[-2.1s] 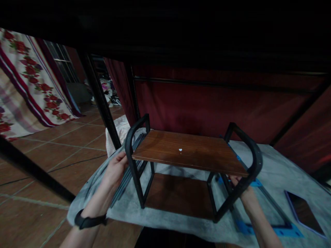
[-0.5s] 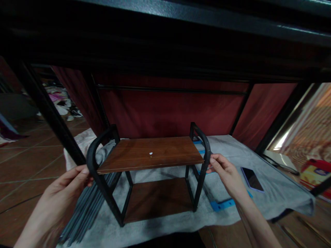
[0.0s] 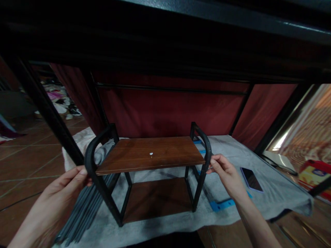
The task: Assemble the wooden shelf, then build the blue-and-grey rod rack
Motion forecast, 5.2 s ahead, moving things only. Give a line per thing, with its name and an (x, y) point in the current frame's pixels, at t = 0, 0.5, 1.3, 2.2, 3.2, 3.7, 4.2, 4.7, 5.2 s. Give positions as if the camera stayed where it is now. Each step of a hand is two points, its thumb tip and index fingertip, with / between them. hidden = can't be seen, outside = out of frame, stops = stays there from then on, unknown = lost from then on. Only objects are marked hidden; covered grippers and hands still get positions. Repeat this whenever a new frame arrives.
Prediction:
left hand: (95, 175)/(91, 170) (97, 177)/(90, 174) (111, 148)/(112, 146) (122, 141)/(118, 144) (119, 138)/(116, 144) (118, 139)/(116, 144) (118, 139)/(116, 144) (119, 142)/(117, 143) (109, 169)/(106, 169)

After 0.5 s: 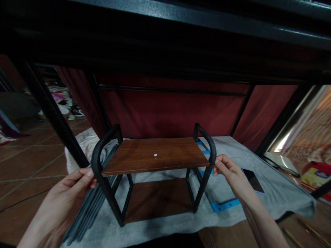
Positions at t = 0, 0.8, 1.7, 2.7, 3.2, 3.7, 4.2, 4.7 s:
left hand: (100, 177)/(93, 174) (113, 149)/(114, 147) (124, 142)/(120, 145) (121, 139)/(118, 145) (120, 140)/(118, 145) (121, 140)/(118, 145) (121, 143)/(119, 143) (111, 169)/(109, 170)

